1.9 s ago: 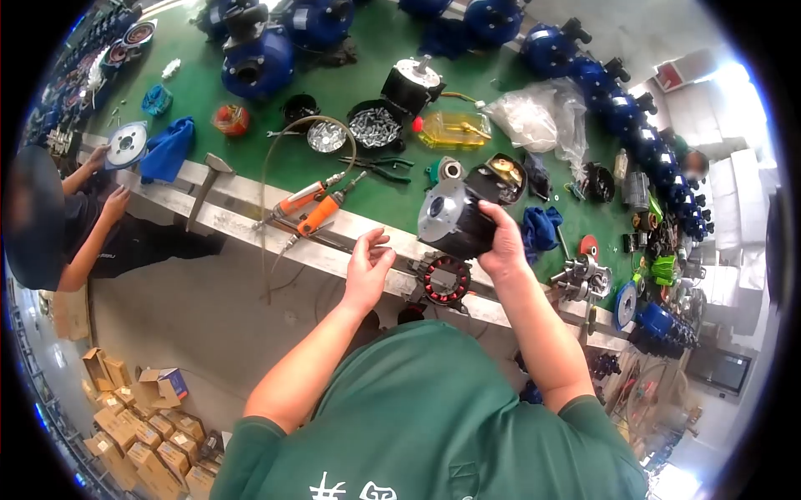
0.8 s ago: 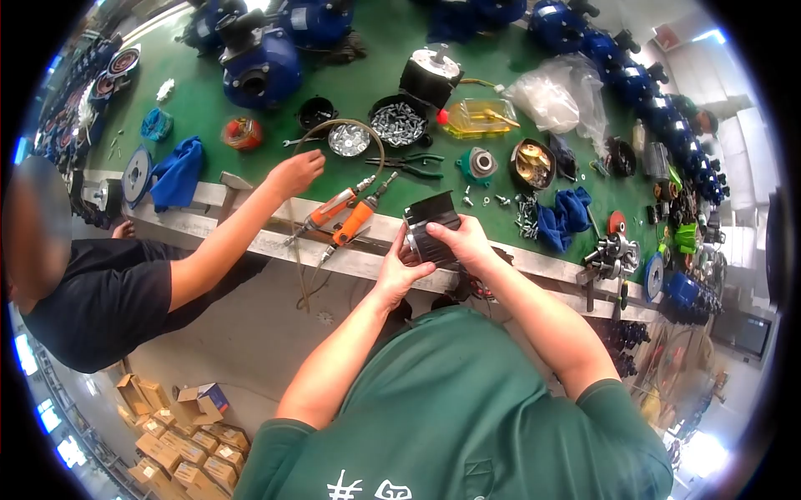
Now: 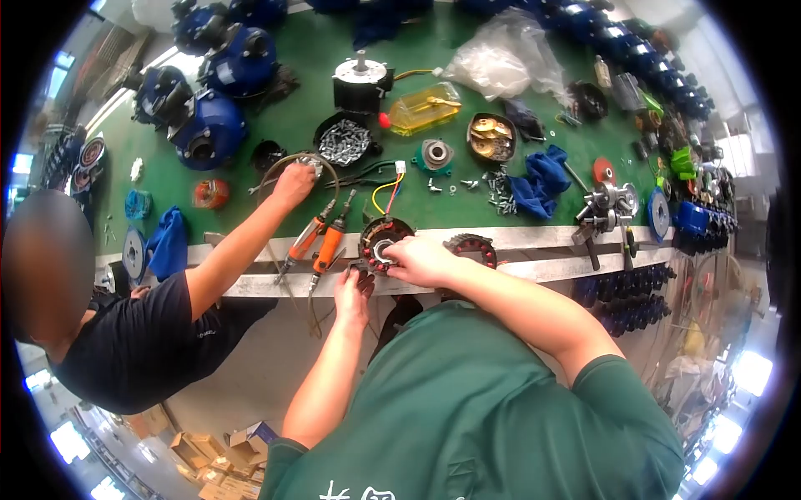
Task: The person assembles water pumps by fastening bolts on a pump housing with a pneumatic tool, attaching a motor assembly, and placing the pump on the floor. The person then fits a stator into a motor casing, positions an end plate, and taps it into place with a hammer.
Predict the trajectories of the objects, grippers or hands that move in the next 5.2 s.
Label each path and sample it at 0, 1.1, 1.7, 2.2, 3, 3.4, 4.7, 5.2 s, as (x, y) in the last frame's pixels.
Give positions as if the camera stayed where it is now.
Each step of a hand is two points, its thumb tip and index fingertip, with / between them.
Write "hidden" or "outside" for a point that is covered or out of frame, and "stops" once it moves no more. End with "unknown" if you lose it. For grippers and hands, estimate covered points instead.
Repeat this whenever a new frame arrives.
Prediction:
black finned motor casing with yellow, green and red wires: (387, 244) (385, 241) (392, 245) (398, 234) (394, 224) stops
hammer with dark handle: (588, 242) (595, 235) (603, 238) (440, 224) (406, 214) (409, 211) (410, 211) (420, 206)
left hand: (354, 268)/(355, 267) (353, 243)/(359, 244) (360, 247)/(364, 251) (364, 236)/(362, 238) (365, 219)/(357, 225) (368, 212)/(351, 224) (381, 244)/(364, 231) (364, 232)/(364, 227)
right hand: (392, 271)/(390, 256) (577, 236)/(590, 243) (614, 245)/(599, 233) (437, 238)/(446, 213) (411, 229)/(420, 209) (414, 225)/(421, 209) (418, 213)/(424, 205) (427, 208)/(435, 194)

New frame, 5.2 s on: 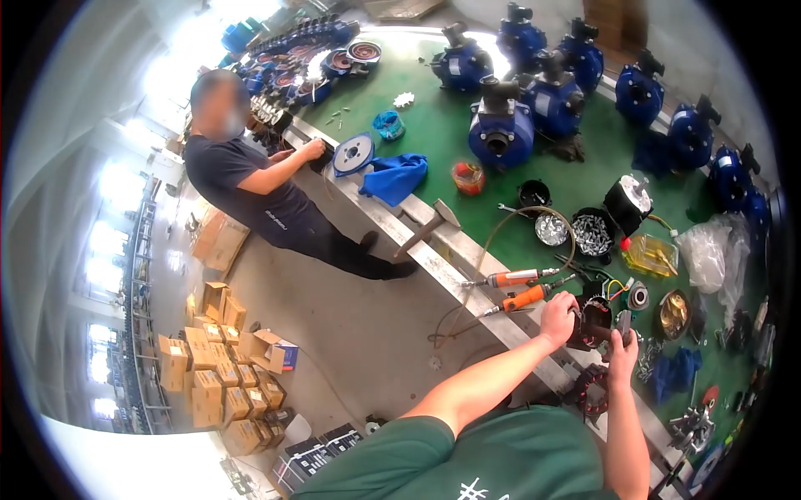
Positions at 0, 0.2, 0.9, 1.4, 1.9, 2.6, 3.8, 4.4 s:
black finned motor casing with yellow, green and red wires: (589, 322) (591, 323) (590, 324) (596, 318) (595, 314) (632, 375) (740, 339) (722, 370)
hammer with dark handle: (619, 326) (624, 323) (602, 323) (589, 317) (617, 425) (632, 421) stops
left hand: (567, 311)/(571, 308) (570, 309)/(574, 307) (575, 305)/(579, 304) (583, 306)/(588, 304) (576, 317)/(577, 300) (618, 375)/(625, 368) (541, 378)/(533, 368) (572, 339)/(575, 314)
right hand: (614, 331)/(622, 325) (617, 332)/(624, 323) (609, 332)/(620, 326) (628, 338)/(638, 331) (647, 442)/(663, 429) (662, 433)/(690, 395) (727, 359)/(743, 352) (706, 397)/(711, 390)

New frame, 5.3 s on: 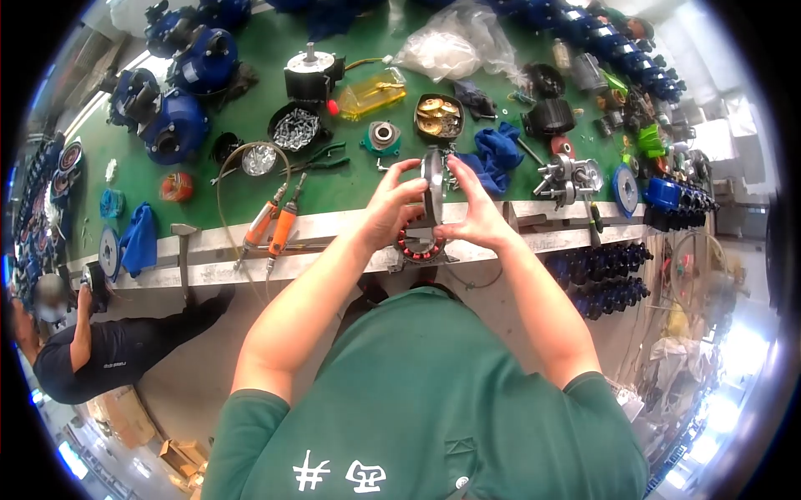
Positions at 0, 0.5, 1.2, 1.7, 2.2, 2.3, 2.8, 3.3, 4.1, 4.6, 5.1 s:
round silver end plate: (433, 187) (496, 214) (530, 227) (472, 223) (414, 240) (413, 239) (414, 236) (415, 238) stops
black stator housing with red coils: (421, 242) (421, 242) (429, 212) (413, 235) (406, 251) (405, 251) (407, 250) hidden hidden (397, 242) (396, 236)
left hand: (422, 181)/(422, 165) (399, 264)/(380, 243) (410, 225)/(400, 223) (398, 268)/(393, 256) (403, 267)/(395, 258) (406, 265)/(397, 259) (403, 264)/(396, 263) (403, 264)/(395, 265) (403, 265)/(396, 263) (407, 258)/(396, 257) (408, 255)/(392, 255)
right hand: (434, 236)/(450, 161) (509, 232)/(500, 200) (553, 233)/(533, 218) (477, 257)/(476, 210) (434, 259)/(411, 229) (434, 257)/(410, 228) (434, 258)/(409, 220) (438, 261)/(411, 215) (434, 264)/(409, 220) (435, 264)/(408, 220) (414, 193)/(421, 206)

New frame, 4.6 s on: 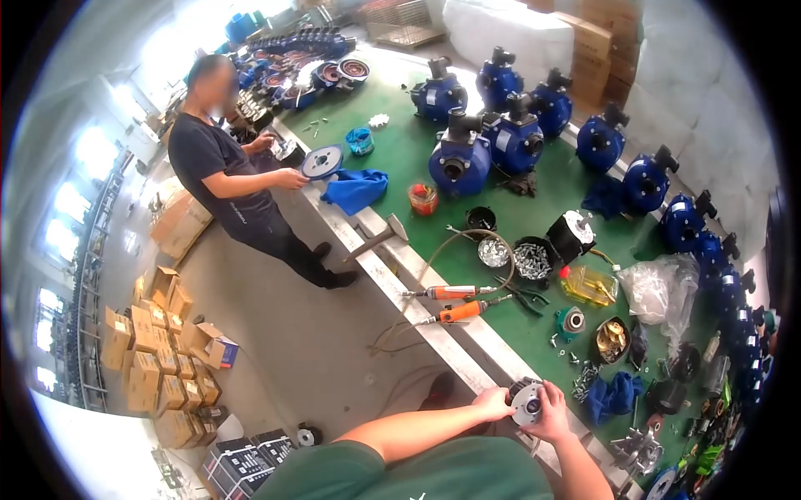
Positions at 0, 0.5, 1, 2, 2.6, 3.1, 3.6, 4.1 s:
left hand: (514, 411)/(507, 403) (515, 410)/(505, 400) (514, 411)/(505, 399) (512, 411)/(510, 389) (543, 377)/(531, 373) (540, 381)/(535, 380) stops
right hand: (522, 431)/(541, 389) (557, 377)/(550, 388) stops

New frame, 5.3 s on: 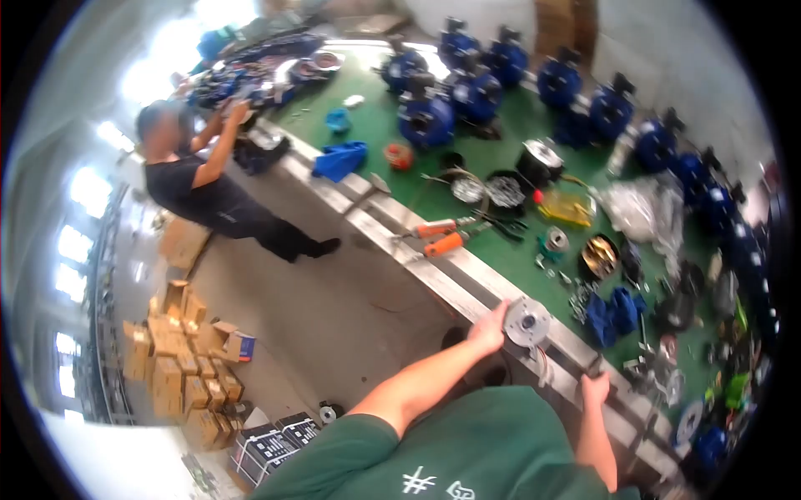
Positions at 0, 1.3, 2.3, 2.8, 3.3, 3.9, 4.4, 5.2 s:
hammer with dark handle: (593, 367) (535, 333) (541, 311) (540, 333) (587, 365) (596, 372) stops
left hand: (497, 330)/(504, 300) (511, 331)/(502, 309) (509, 331)/(502, 309) (511, 331)/(502, 310) (497, 340)/(495, 320) (500, 328)/(502, 320) (500, 330)/(501, 320) (483, 326)/(485, 316)
right hand: (585, 377)/(598, 373) (539, 354)/(547, 351) (545, 333)/(552, 329) (541, 346)/(548, 342) (583, 374)/(580, 378) (543, 359)/(550, 353) (556, 355)/(557, 354) (563, 327)/(574, 306)

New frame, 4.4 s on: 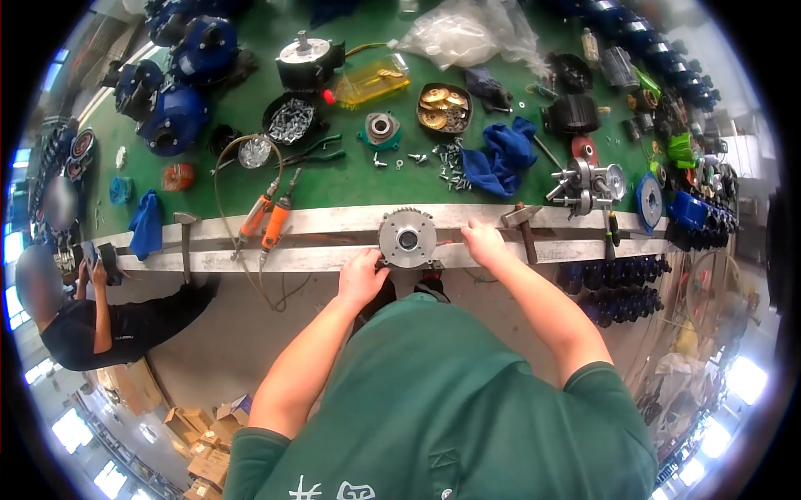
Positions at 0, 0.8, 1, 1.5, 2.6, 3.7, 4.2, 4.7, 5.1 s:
blue cloth rag: (499, 157) (499, 157) (504, 151) (541, 129) (448, 167) (494, 90) (483, 92) stops
left hand: (388, 269)/(381, 258) (369, 278)/(362, 266) (370, 278)/(362, 267) (368, 278)/(362, 266) (505, 176)/(501, 172) (411, 199)/(404, 186) (322, 300)/(317, 293) (322, 306)/(323, 300) (325, 304)/(323, 298)
right hand: (466, 239)/(467, 237) (452, 214)/(448, 186) (506, 180)/(505, 149) (579, 117)/(575, 116) (523, 162)/(498, 156) (526, 86)/(529, 82) (491, 138)/(493, 132) (463, 178)/(464, 169) (423, 167)/(417, 163)

